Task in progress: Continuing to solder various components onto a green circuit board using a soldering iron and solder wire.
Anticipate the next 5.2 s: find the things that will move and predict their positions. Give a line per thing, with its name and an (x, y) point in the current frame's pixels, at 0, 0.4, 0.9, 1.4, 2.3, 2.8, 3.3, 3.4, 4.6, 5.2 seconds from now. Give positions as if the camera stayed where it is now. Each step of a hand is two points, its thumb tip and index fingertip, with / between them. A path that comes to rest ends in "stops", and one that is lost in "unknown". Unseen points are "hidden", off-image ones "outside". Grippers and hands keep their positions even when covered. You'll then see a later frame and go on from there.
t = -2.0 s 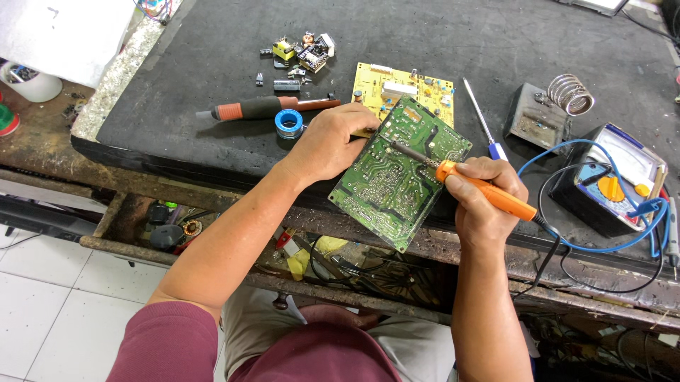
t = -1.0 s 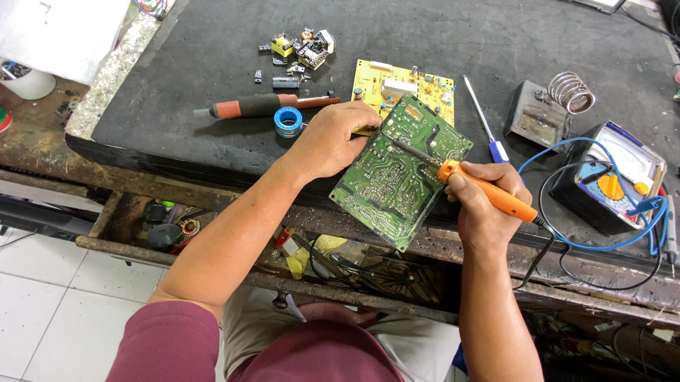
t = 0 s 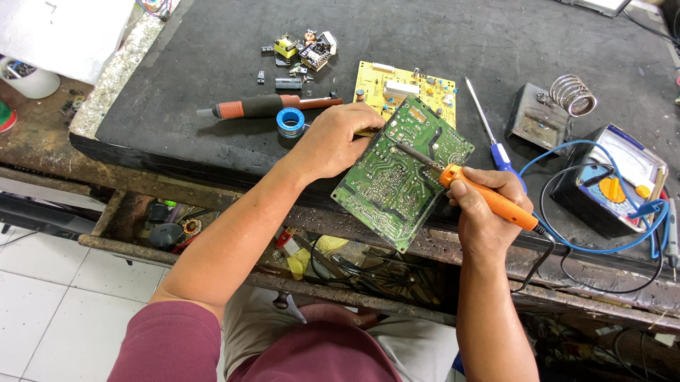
green circuit board: (403, 174) (403, 174) (402, 172) (402, 172) (403, 172) (402, 172) (403, 173) (403, 173) (403, 173) (445, 175)
orange soldering iron: (465, 184) (463, 184) (460, 184) (461, 182) (459, 183) (460, 182) (461, 181) (461, 182) (476, 176) (546, 161)
small blue electronic component: hidden hidden hidden hidden hidden hidden (369, 122) (365, 116) (309, 70) (309, 70)
left hand: (375, 145)/(389, 134) (372, 143)/(388, 133) (371, 145)/(387, 133) (370, 145)/(386, 133) (373, 144)/(386, 137) (373, 143)/(381, 146) (363, 135)/(362, 129) (362, 128)/(360, 122) (351, 114)/(340, 121) (422, 195)/(423, 188)
right hand: (454, 190)/(471, 177) (451, 189)/(468, 178) (447, 187)/(467, 181) (451, 187)/(470, 179) (452, 187)/(470, 180) (452, 187)/(470, 180) (449, 186)/(466, 178) (451, 186)/(468, 177) (474, 187)/(490, 175) (540, 193)/(568, 163)

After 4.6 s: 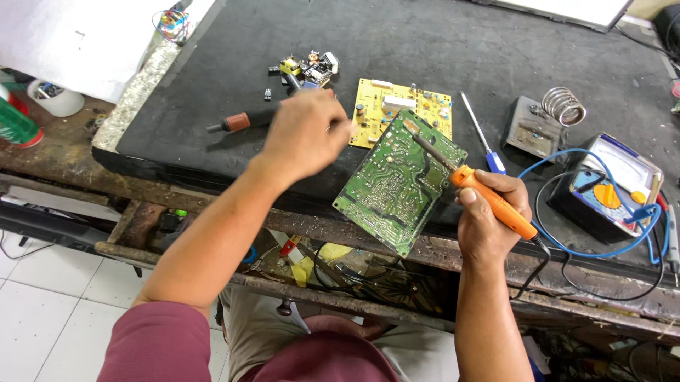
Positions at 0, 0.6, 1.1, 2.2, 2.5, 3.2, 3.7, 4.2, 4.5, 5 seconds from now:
green circuit board: (399, 183) (438, 181) (482, 220) (410, 158) (409, 160) (407, 165) (406, 165) (404, 164) (405, 165) (405, 170)
orange soldering iron: (471, 184) (533, 167) (550, 186) (456, 196) (456, 199) (450, 201) (445, 201) (438, 203) (437, 203) (440, 198)
left hand: (350, 127)/(340, 133) (415, 200)/(416, 193) (468, 264)/(469, 199) (382, 134)/(394, 137) (391, 135)/(400, 137) (392, 139)/(399, 137) (388, 141)/(397, 138) (396, 134)/(411, 128) (398, 133)/(413, 128) (377, 137)/(389, 140)
right hand: (468, 194)/(484, 182) (528, 197)/(555, 169) (548, 223)/(580, 191) (462, 219)/(473, 197) (462, 221)/(474, 205) (453, 221)/(468, 206) (451, 226)/(467, 209) (431, 225)/(450, 212) (431, 226)/(450, 212) (437, 220)/(454, 205)

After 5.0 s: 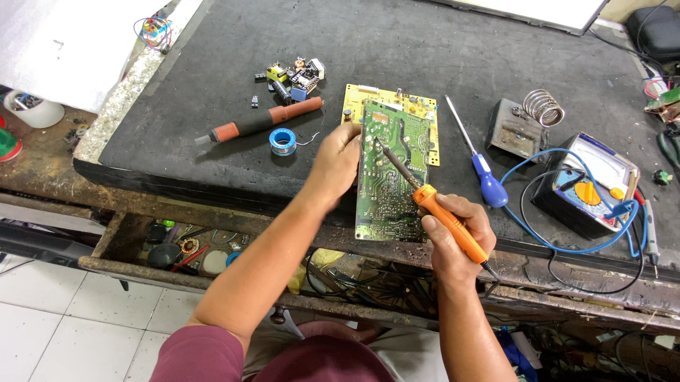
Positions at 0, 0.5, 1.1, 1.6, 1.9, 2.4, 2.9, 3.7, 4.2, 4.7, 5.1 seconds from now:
blue solder wire spool: (283, 141) (290, 144) (307, 139) (319, 143) hidden hidden hidden hidden hidden hidden hidden
left hand: (366, 141)/(378, 143) (304, 158)/(291, 142) (332, 139)/(323, 146) (341, 142)/(340, 141) (347, 145)/(347, 147) (347, 146)/(347, 150) stops
right hand: (428, 222)/(443, 206) (432, 210)/(444, 194) (426, 200)/(435, 189) (425, 202)/(435, 189) (422, 203)/(434, 188) (419, 208)/(433, 194) (412, 212)/(427, 196) (417, 211)/(431, 195) (417, 211)/(431, 196) (413, 213)/(429, 197) (412, 213)/(426, 198)

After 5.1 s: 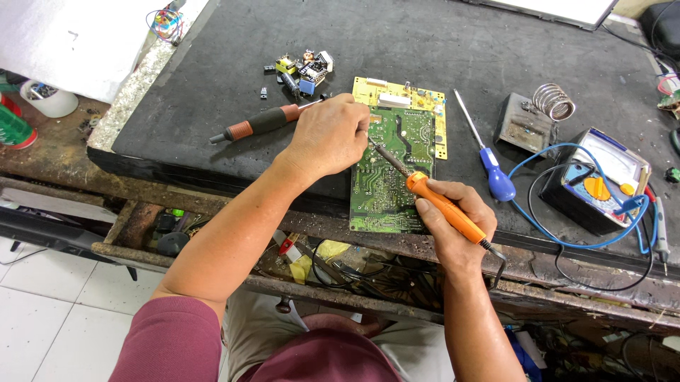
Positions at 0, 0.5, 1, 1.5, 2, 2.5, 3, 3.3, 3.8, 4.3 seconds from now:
left hand: (361, 136)/(359, 144) (309, 129)/(307, 125) (347, 148)/(344, 142) (372, 142)/(384, 132) (380, 135)/(385, 131) (387, 129)/(399, 126) (379, 131)/(392, 133) (377, 131)/(393, 131) (377, 133)/(395, 130) (374, 132)/(392, 124)
right hand: (419, 205)/(434, 190) (420, 205)/(434, 190) (422, 206)/(437, 191) (437, 214)/(454, 199) (425, 222)/(444, 206) (429, 227)/(445, 211) (425, 226)/(443, 212) (426, 226)/(444, 212) (432, 225)/(447, 207) (432, 226)/(449, 208)

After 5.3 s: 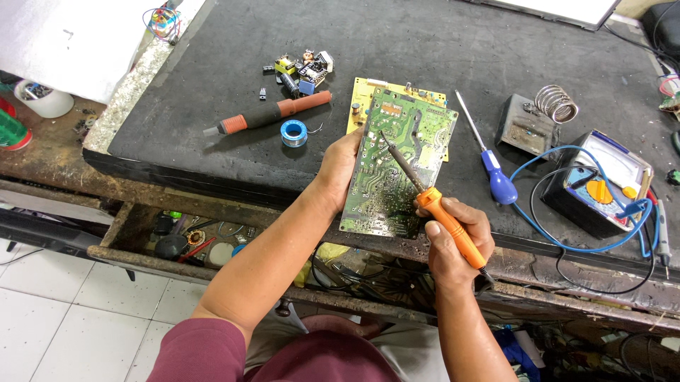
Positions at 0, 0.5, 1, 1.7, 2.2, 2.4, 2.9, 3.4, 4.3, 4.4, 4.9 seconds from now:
left hand: (377, 137)/(391, 134) (377, 134)/(394, 130) (379, 136)/(395, 123) (383, 136)/(404, 123) (375, 141)/(393, 130) (378, 141)/(395, 128) (379, 135)/(397, 120) (377, 141)/(394, 133) (372, 132)/(390, 122) (375, 131)/(396, 122) (375, 136)/(383, 140)

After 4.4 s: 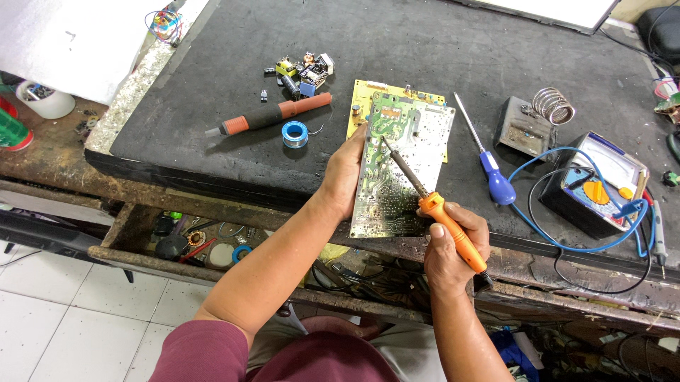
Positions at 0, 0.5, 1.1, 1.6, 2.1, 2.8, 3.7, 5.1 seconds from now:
left hand: (376, 132)/(396, 124) (376, 137)/(384, 141) (382, 132)/(395, 133) (376, 135)/(394, 131) (381, 142)/(397, 133) (386, 146)/(402, 132) (380, 136)/(393, 137) (379, 131)/(392, 141)

